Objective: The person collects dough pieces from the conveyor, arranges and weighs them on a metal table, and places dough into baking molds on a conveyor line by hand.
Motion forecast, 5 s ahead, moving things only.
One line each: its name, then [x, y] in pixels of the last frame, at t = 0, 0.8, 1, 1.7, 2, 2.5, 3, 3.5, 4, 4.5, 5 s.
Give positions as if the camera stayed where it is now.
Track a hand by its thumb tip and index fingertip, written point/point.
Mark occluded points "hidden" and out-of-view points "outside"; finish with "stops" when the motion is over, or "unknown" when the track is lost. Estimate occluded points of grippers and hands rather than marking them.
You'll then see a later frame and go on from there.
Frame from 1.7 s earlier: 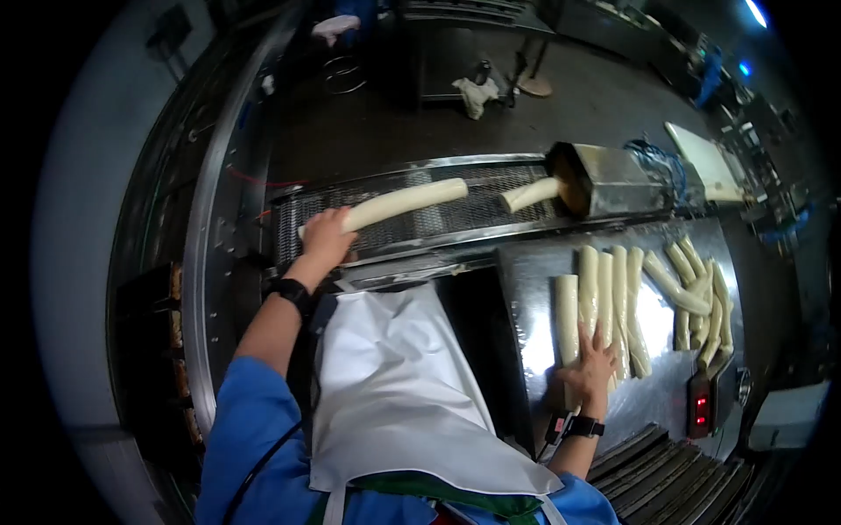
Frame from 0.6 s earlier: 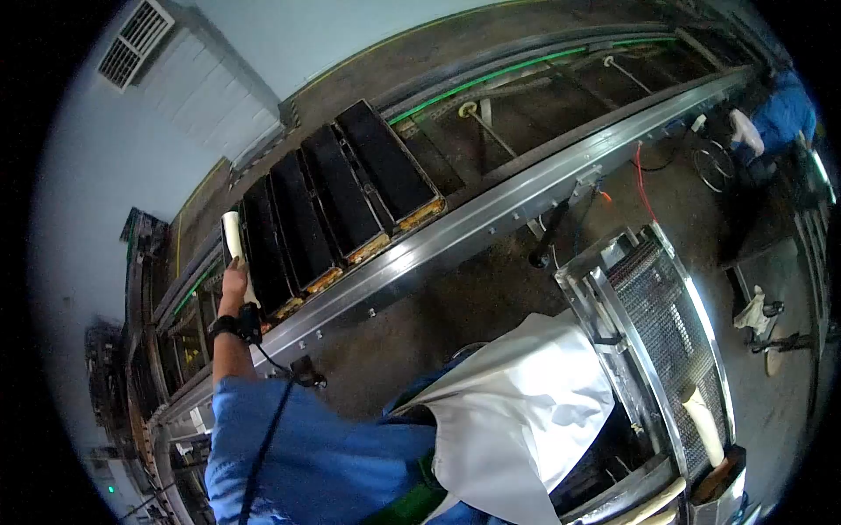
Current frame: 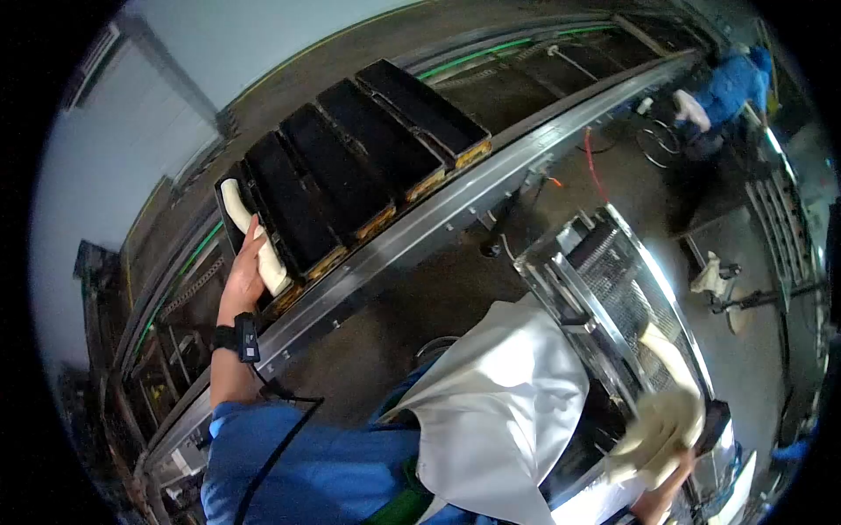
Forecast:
long dough log: [256, 236] [299, 168] [295, 169] [345, 118] [345, 118] [345, 118] [345, 118] hidden hidden hidden hidden
bunch of three dough logs: [657, 433] [397, 113] [397, 113] [397, 113] [397, 113] [397, 113] [397, 113] hidden hidden hidden hidden
long dough log: [668, 357] [643, 338] [639, 331] [528, 41] [554, 47] [554, 47] [554, 47] hidden hidden hidden hidden
long dough log: hidden [674, 425] [674, 425] [674, 425] [674, 425] [716, 311] [724, 357] [643, 485] [659, 480] [651, 484] [644, 487]
left hand: [262, 237]/[259, 218] [341, 177]/[328, 165] [340, 179]/[327, 166] [368, 150]/[347, 137] [381, 151]/[356, 138] [442, 125]/[427, 102] [413, 120]/[395, 101] [448, 127]/[459, 103] [565, 214]/[584, 206] [659, 295]/[670, 294] [656, 294]/[667, 293]
right hand: [672, 424]/[680, 412] [582, 292]/[597, 269] [599, 312]/[614, 292] [700, 138]/[691, 101] [672, 274]/[683, 244] [680, 300]/[688, 286] [736, 392]/[731, 388] [611, 521]/outside [644, 494]/[648, 509] [726, 491]/[725, 491] [754, 466]/[758, 456]

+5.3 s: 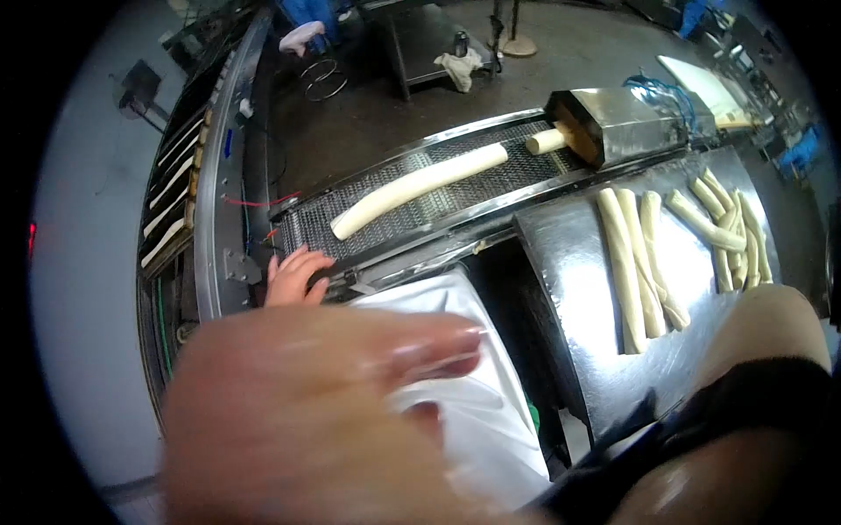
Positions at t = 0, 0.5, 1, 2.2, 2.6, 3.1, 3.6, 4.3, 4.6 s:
long dough log: [620, 269] [620, 269] [620, 269] [620, 269] [620, 269] [639, 241] [627, 240] [157, 226] [132, 288]
long dough log: [418, 184] [416, 209] [389, 242] [626, 265] [632, 277] [620, 255] [608, 252] [240, 172] [193, 281]
long dough log: [547, 140] [547, 140] [547, 140] [506, 169] [450, 182] [419, 225] [176, 262] [176, 313] [174, 320]
long dough log: [640, 262] [640, 262] [640, 262] [640, 262] [640, 262] [661, 239] [639, 247] [146, 223] [150, 253]
left hand: [341, 279]/[346, 257] [357, 247]/[346, 218] [372, 260]/[366, 232] [450, 193]/[446, 163] [390, 230]/[383, 200] [387, 262]/[375, 241] [180, 242]/[200, 231] [194, 284]/[194, 301] [194, 295]/[190, 308]
right hand: [597, 280]/[578, 235] [629, 313]/[664, 273] [632, 304]/[664, 268] [618, 337]/[639, 321] [629, 344]/[679, 332] [613, 319]/[634, 280] [599, 319]/[617, 300] [169, 194]/[189, 178] [178, 186]/[174, 177]

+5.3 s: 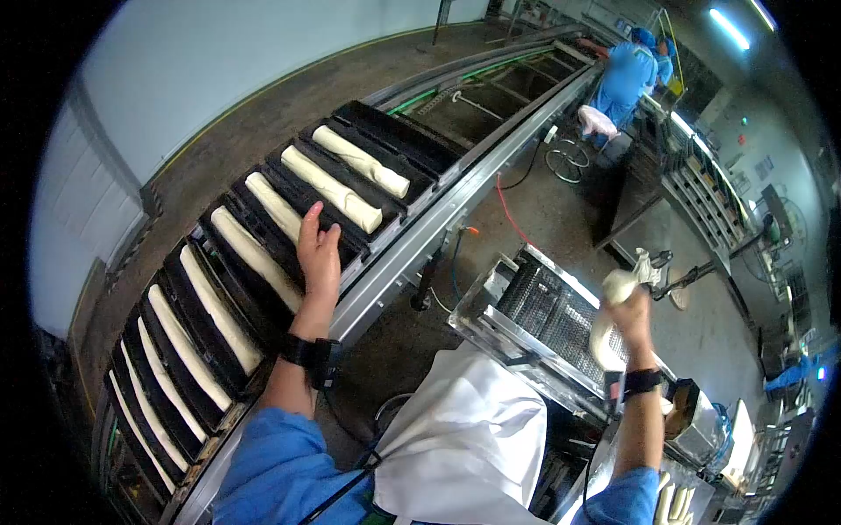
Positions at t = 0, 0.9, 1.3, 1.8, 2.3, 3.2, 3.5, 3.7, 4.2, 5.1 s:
long dough log: [331, 189] [315, 193] [303, 206] [303, 208] [303, 208] hidden hidden hidden hidden hidden
long dough log: [279, 210] [276, 246] [276, 246] [276, 246] [276, 246] [276, 246] hidden hidden hidden hidden
long dough log: [361, 160] [361, 160] [361, 160] [361, 159] [345, 174] [660, 382] outside hidden outside hidden
long dough log: [611, 315] [394, 157] [394, 157] [394, 157] [394, 157] [562, 311] outside hidden outside outside
long dough log: hidden [666, 358] [662, 355] [657, 432] outside stops
long dough log: hidden hidden hidden hidden [657, 401] [657, 401] [657, 401] [657, 401] [637, 420] outside
left hand: [334, 225]/[320, 203] [343, 223]/[317, 216] [344, 222]/[309, 219] [368, 188]/[341, 174] [329, 165]/[325, 164] [529, 433]/[547, 390] outside/[610, 512] [597, 472]/[624, 453] [603, 425]/[615, 402] [598, 508]/[609, 497]
right hand: [603, 301]/[610, 287] [601, 327]/[609, 305] [624, 352]/[632, 340] [661, 479]/[662, 479] [632, 451]/[646, 442] [539, 412]/[571, 344] outside outside outside unknown

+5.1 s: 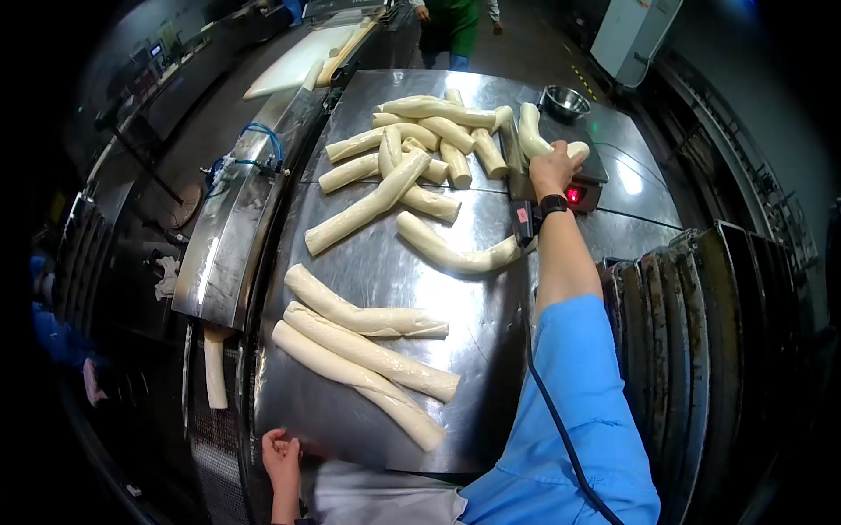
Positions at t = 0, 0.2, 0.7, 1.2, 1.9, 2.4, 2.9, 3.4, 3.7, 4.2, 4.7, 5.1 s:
long dough log: [541, 144] [542, 144] [547, 146] [547, 146] [510, 145] [457, 154] hidden hidden hidden hidden hidden hidden
long dough log: [460, 256] [460, 256] [460, 256] [460, 256] [460, 256] [461, 260] [564, 90] [551, 143] [557, 153] [557, 153] [533, 138] hidden
long dough log: [215, 370] [215, 370] [215, 370] [210, 403] [214, 435] [277, 433] [345, 406] [345, 406] [345, 406] [345, 406] [345, 406] [367, 399]
long dough log: hidden hidden hidden hidden [196, 391] [196, 391] [196, 391] [196, 391] [219, 417] [212, 434] [207, 462] outside
left hand: [297, 442]/[282, 431] [284, 455]/[270, 443] [232, 448]/[219, 438] [225, 464]/[204, 452] [233, 468]/[225, 464] [285, 433]/[280, 423] [228, 473]/[219, 463] [222, 496]/[213, 486] [213, 468]/[198, 460] [223, 475]/[209, 468] [235, 498]/[225, 496] [257, 524]/[266, 511]
right hand: [542, 158]/[552, 145] [537, 158]/[562, 144] [480, 142]/[515, 108] [482, 173]/[498, 161] [505, 152]/[511, 138] [454, 281]/[473, 261] [558, 99]/[569, 97] [532, 149]/[567, 139] [476, 120]/[518, 88] unknown

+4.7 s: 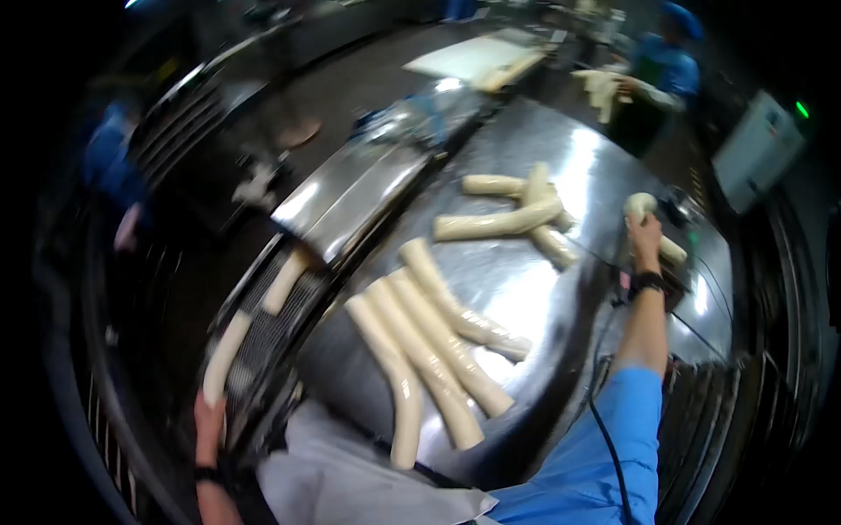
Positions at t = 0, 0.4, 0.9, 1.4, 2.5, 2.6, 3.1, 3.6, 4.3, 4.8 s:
long dough log: [424, 364] [424, 364] [424, 364] [424, 364] [424, 364] [424, 364] [409, 345] [264, 446] [132, 505] [132, 505]
long dough log: [397, 374] [417, 381] [425, 367] [390, 349] [390, 349] [390, 349] [400, 354] [268, 441] hidden hidden
long dough log: [226, 357] [224, 458] [207, 524] [264, 446] [386, 347] [388, 352] [395, 357] [285, 424] outside outside
long dough log: [284, 282] [284, 282] [284, 282] [284, 282] [257, 382] [255, 385] [149, 477] outside outside outside
long dough log: hidden hidden hidden hidden [319, 258] [319, 258] [319, 258] [319, 258] [319, 258] [280, 281]
left hand: [220, 400]/[209, 392] [233, 435]/[250, 429] [200, 496]/[210, 489] [209, 473]/[251, 467] [240, 445]/[222, 425] [238, 446]/[222, 429] [133, 492]/[134, 479] outside outside [157, 521]/[155, 523]
right hand: [626, 218]/[639, 214] [427, 371]/[430, 303] [457, 405]/[439, 363] [343, 454]/[344, 440] [418, 419]/[418, 371] [415, 424]/[404, 377] [431, 428]/[437, 399] [253, 439]/[262, 421] [111, 442]/[110, 433] [222, 376]/[208, 364]

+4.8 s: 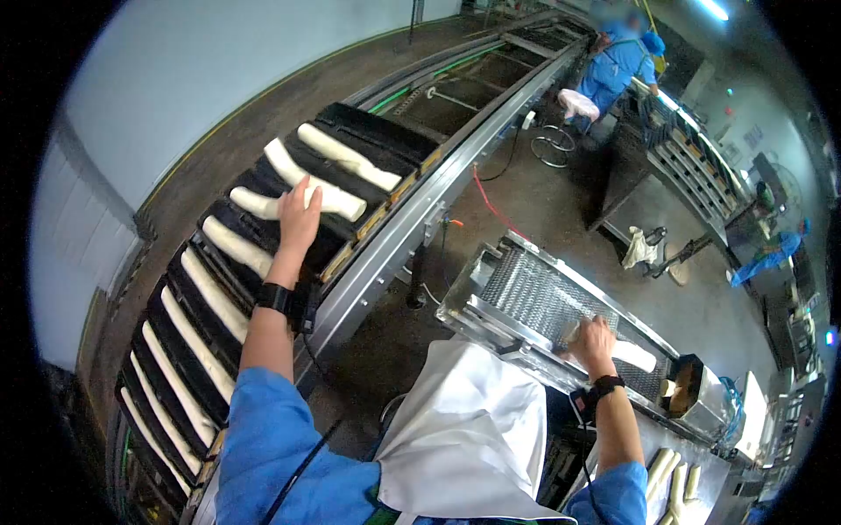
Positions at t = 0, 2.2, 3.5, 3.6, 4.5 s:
left hand: [316, 191]/[304, 179] [355, 223]/[340, 187] [594, 517]/[601, 523] [585, 512]/[595, 519] [597, 443]/[628, 433]
right hand: [577, 341]/[587, 324] outside [693, 514]/[705, 515] [690, 512]/[702, 515] [617, 518]/[655, 508]

